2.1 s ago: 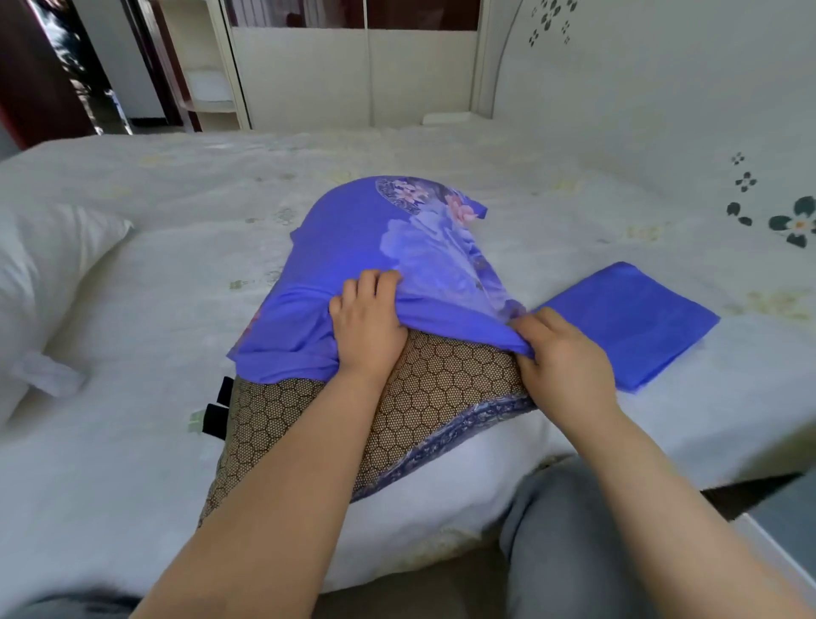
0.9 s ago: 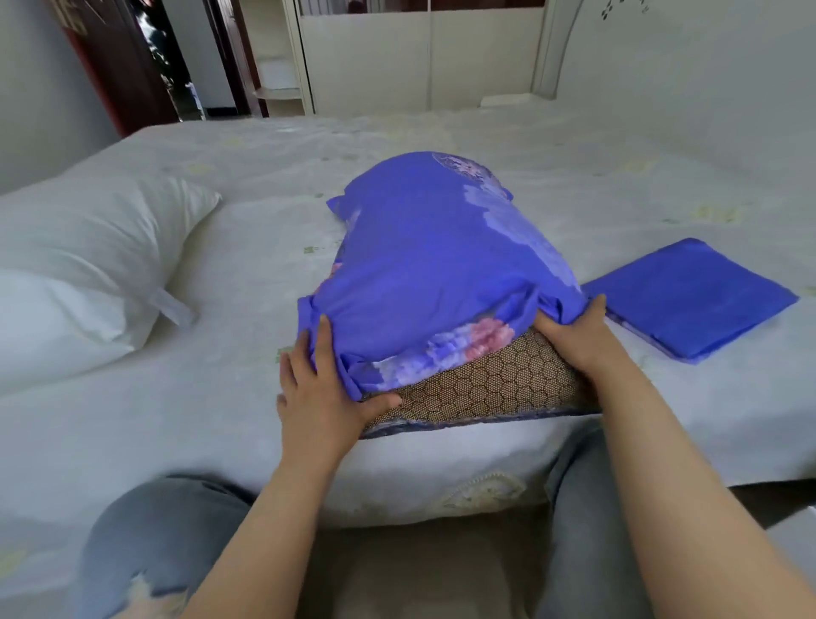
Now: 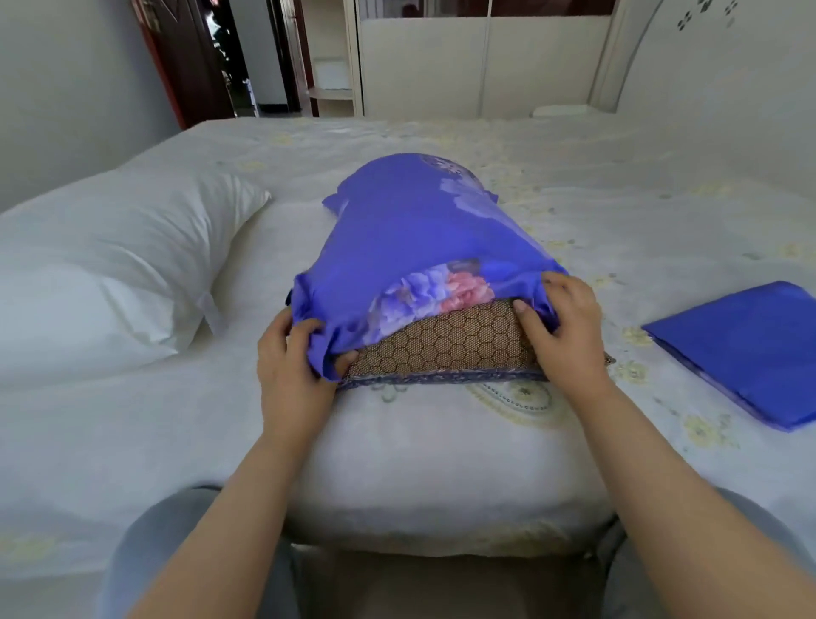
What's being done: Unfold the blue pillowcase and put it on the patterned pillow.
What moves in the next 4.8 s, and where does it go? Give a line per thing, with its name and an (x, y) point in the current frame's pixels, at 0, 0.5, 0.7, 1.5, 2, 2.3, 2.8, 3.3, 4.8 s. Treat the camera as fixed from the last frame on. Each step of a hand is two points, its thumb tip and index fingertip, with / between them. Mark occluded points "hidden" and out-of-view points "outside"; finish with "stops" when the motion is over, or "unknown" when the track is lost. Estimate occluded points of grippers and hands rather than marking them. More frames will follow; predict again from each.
blue floral pillowcase: (423, 249) (432, 281) (436, 275) (434, 275) (466, 273) (459, 280) (457, 249) (442, 269) (450, 251)
brown and paisley patterned pillow: (446, 342) (492, 379) (492, 379) (487, 376) (470, 384) (469, 404) (294, 408) (462, 394) (512, 363)
left hand: (348, 352)/(325, 330) (280, 412)/(286, 409) (309, 407)/(295, 355) (451, 342)/(453, 266) (452, 333)/(474, 272) (453, 378)/(470, 361) (475, 400)/(458, 416) (421, 368)/(436, 297) (477, 329)/(492, 259)
right hand: (522, 302)/(524, 288) (585, 396)/(564, 381) (618, 377)/(609, 352) (581, 279)/(576, 259) (567, 387)/(579, 372) (580, 381)/(588, 371) (466, 428)/(481, 378) (501, 353)/(490, 345) (533, 313)/(522, 323)

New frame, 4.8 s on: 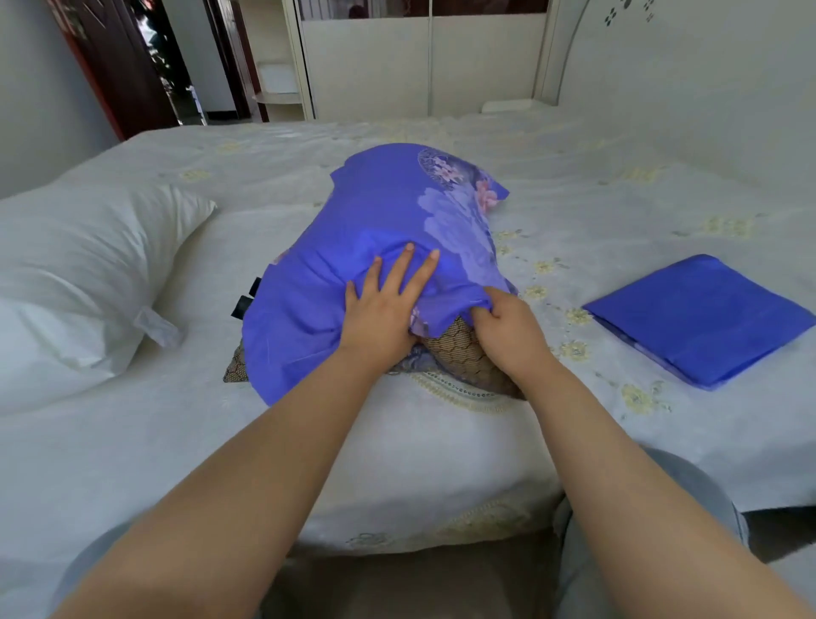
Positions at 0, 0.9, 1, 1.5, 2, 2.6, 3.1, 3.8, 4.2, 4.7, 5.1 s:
blue floral pillowcase: (389, 249) (394, 258) (393, 261) (390, 281) (390, 270) (385, 276) (380, 252) (419, 210) (439, 221) (390, 232) (386, 229)
brown and paisley patterned pillow: (456, 352) (429, 358) (393, 363) hidden hidden hidden hidden (431, 298) (434, 311) stops
left hand: (424, 323)/(430, 253) (357, 339)/(365, 303) (295, 342)/(314, 313) (233, 395)/(246, 398) (339, 308)/(299, 276) (248, 353)/(237, 344) (342, 343)/(277, 293) (385, 382)/(404, 389) (318, 352)/(287, 344) (327, 399)/(341, 409) (303, 283)/(316, 278)
right hand: (472, 302)/(464, 313) (520, 344)/(511, 323) (522, 354)/(506, 327) (515, 400)/(495, 396) (459, 314)/(476, 298) (468, 309)/(517, 308) (437, 295)/(424, 272) (379, 276)/(386, 245) (376, 396)/(392, 280) (406, 368)/(403, 290) (377, 370)/(384, 313)

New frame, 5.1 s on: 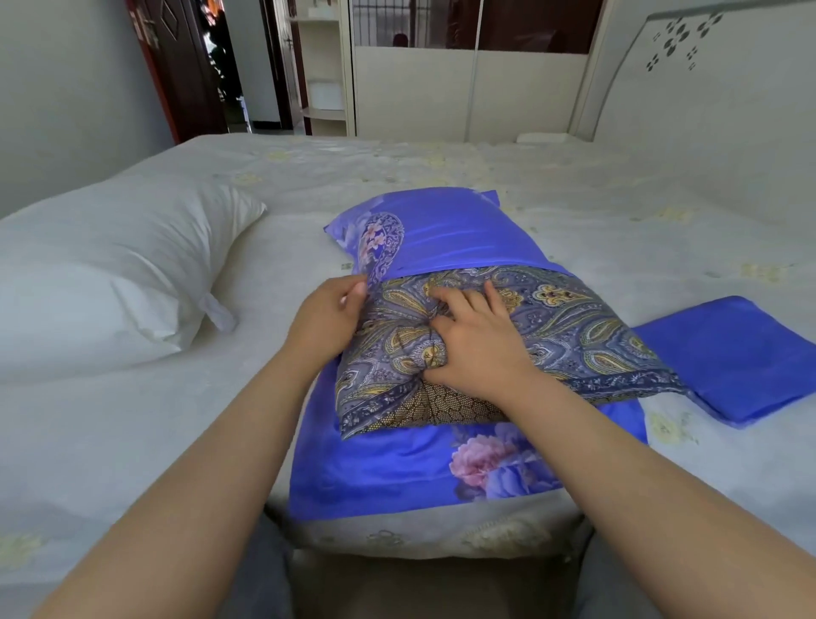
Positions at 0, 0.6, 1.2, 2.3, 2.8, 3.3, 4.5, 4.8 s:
brown and paisley patterned pillow: (478, 325) (486, 321) (477, 321) (472, 329) (485, 325) (461, 331) (469, 328) (469, 334)
left hand: (361, 283)/(370, 280) (387, 273)/(378, 281) (351, 316)/(339, 343) (418, 298)/(410, 260) (413, 286)/(425, 257) (534, 340)/(513, 302) (441, 433)/(442, 359) (352, 406)/(377, 351)
right hand: (420, 370)/(430, 319) (410, 368)/(420, 294) (420, 336)/(441, 275) (565, 272)/(571, 265) (590, 289)/(583, 293) (594, 300)/(577, 285) (415, 325)/(406, 308) (396, 380)/(412, 318)

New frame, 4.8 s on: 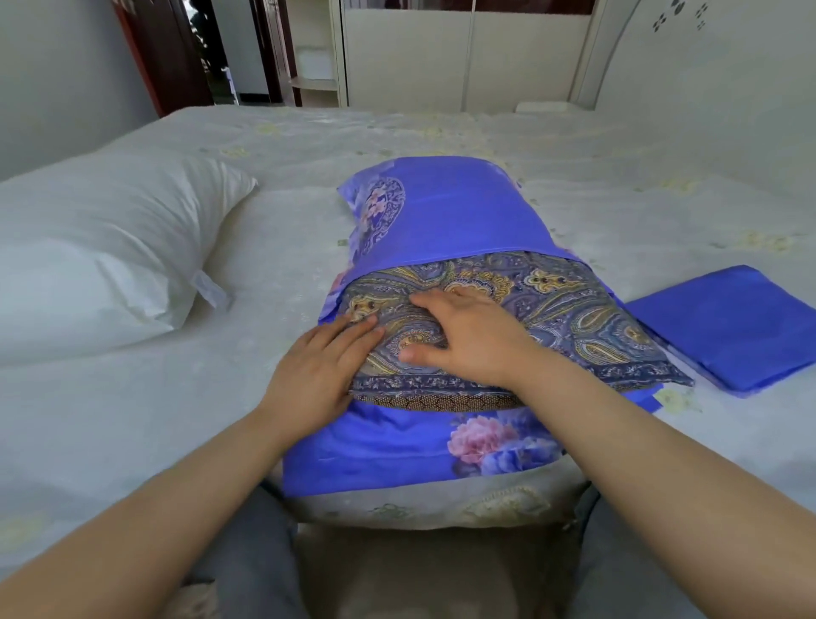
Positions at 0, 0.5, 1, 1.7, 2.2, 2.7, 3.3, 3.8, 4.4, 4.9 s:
blue floral pillowcase: (440, 223) (440, 223) (445, 378) (466, 350) (466, 350) (466, 350) (466, 350) (445, 315) (442, 317) (437, 310)
brown and paisley patterned pillow: (472, 306) (478, 286) (474, 276) (511, 238) (466, 236) (459, 247) (439, 251) (462, 240) (462, 236) (461, 229)
left hand: (353, 383)/(377, 327) (414, 327)/(405, 325) (431, 355)/(419, 344) (474, 307)/(502, 211) (460, 272)/(458, 214) (433, 242)/(423, 242) (456, 228)/(461, 203) (464, 210)/(454, 212) (468, 208)/(443, 203) (462, 192)/(438, 187)
right hand: (398, 355)/(412, 291) (454, 304)/(467, 281) (428, 285)/(446, 235) (497, 311)/(580, 243) (470, 248)/(478, 251) (470, 258)/(552, 212) (458, 205)/(460, 201) (441, 287)/(450, 295) (454, 306)/(458, 317) (421, 315)/(454, 302)

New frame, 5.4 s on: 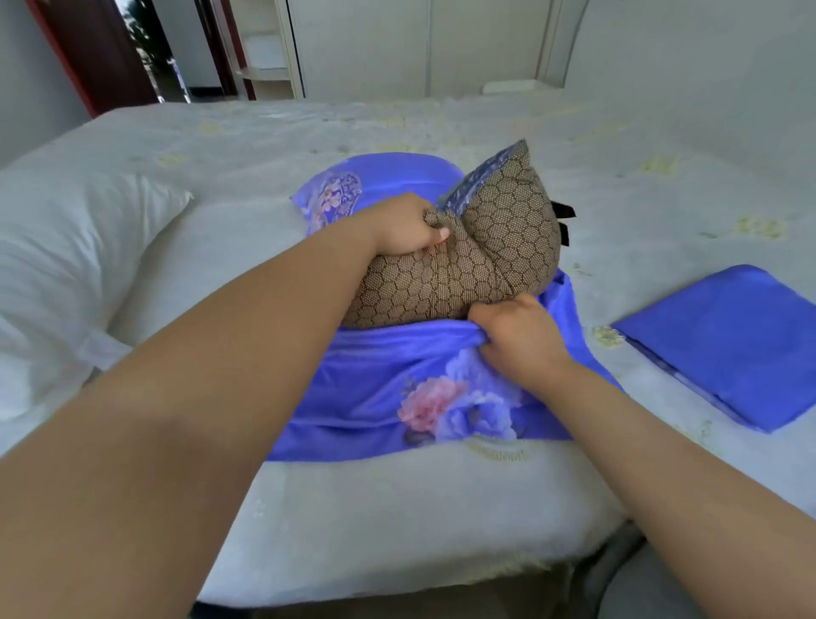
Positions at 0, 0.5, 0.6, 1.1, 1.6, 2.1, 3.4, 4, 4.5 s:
blue floral pillowcase: (421, 351) (409, 348) (408, 345) (402, 352) (411, 325) (415, 311) (428, 297) (421, 355) (422, 349)
brown and paisley patterned pillow: (453, 255) (423, 264) (422, 262) (384, 258) (399, 214) (392, 185) (449, 153) (418, 230) (423, 241)
left hand: (447, 232)/(438, 234) (434, 272)/(421, 242) (427, 276)/(412, 234) (322, 341)/(306, 313) (358, 293)/(351, 237) (378, 258)/(353, 202) (353, 231)/(304, 119) (345, 291)/(326, 304) (336, 286)/(352, 253)
right hand: (488, 344)/(483, 334) (453, 282)/(443, 218) (459, 292)/(447, 211) (467, 269)/(469, 250) (462, 261)/(468, 276) (449, 238)/(467, 268) (513, 213)/(610, 152) (478, 270)/(505, 280) (476, 268)/(489, 269)

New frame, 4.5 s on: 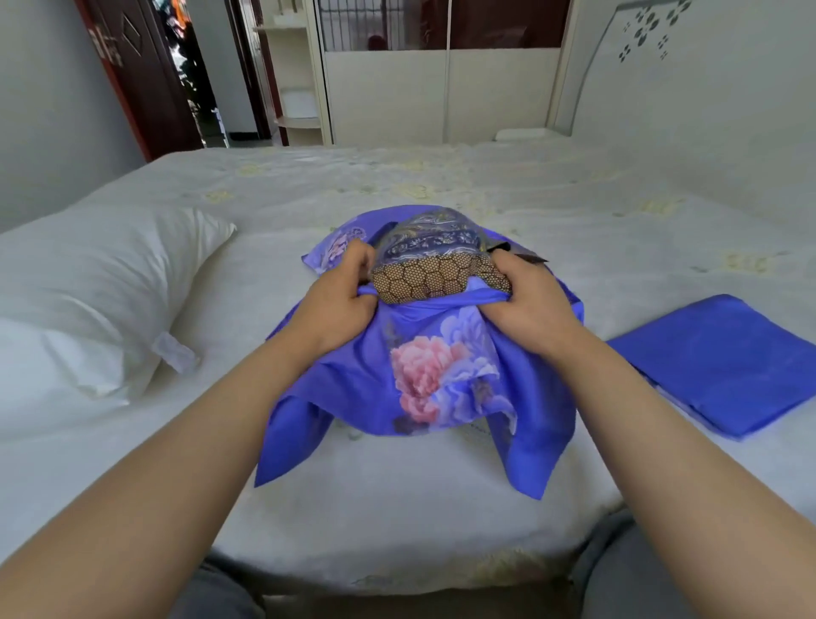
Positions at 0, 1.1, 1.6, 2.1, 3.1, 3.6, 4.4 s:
blue floral pillowcase: (427, 338) (422, 370) (419, 378) (392, 350) (385, 365) (386, 365) (377, 361)
left hand: (363, 294)/(376, 271) (382, 323)/(357, 340) (360, 319)/(324, 339) (318, 282)/(296, 291) (509, 433)/(482, 405) (498, 410)/(476, 403) (459, 396)/(457, 405)
right hand: (470, 282)/(483, 285) (462, 331)/(481, 337) (463, 311)/(496, 330) (445, 287)/(466, 289) (533, 438)/(545, 450) (539, 397)/(551, 421) (496, 392)/(496, 390)

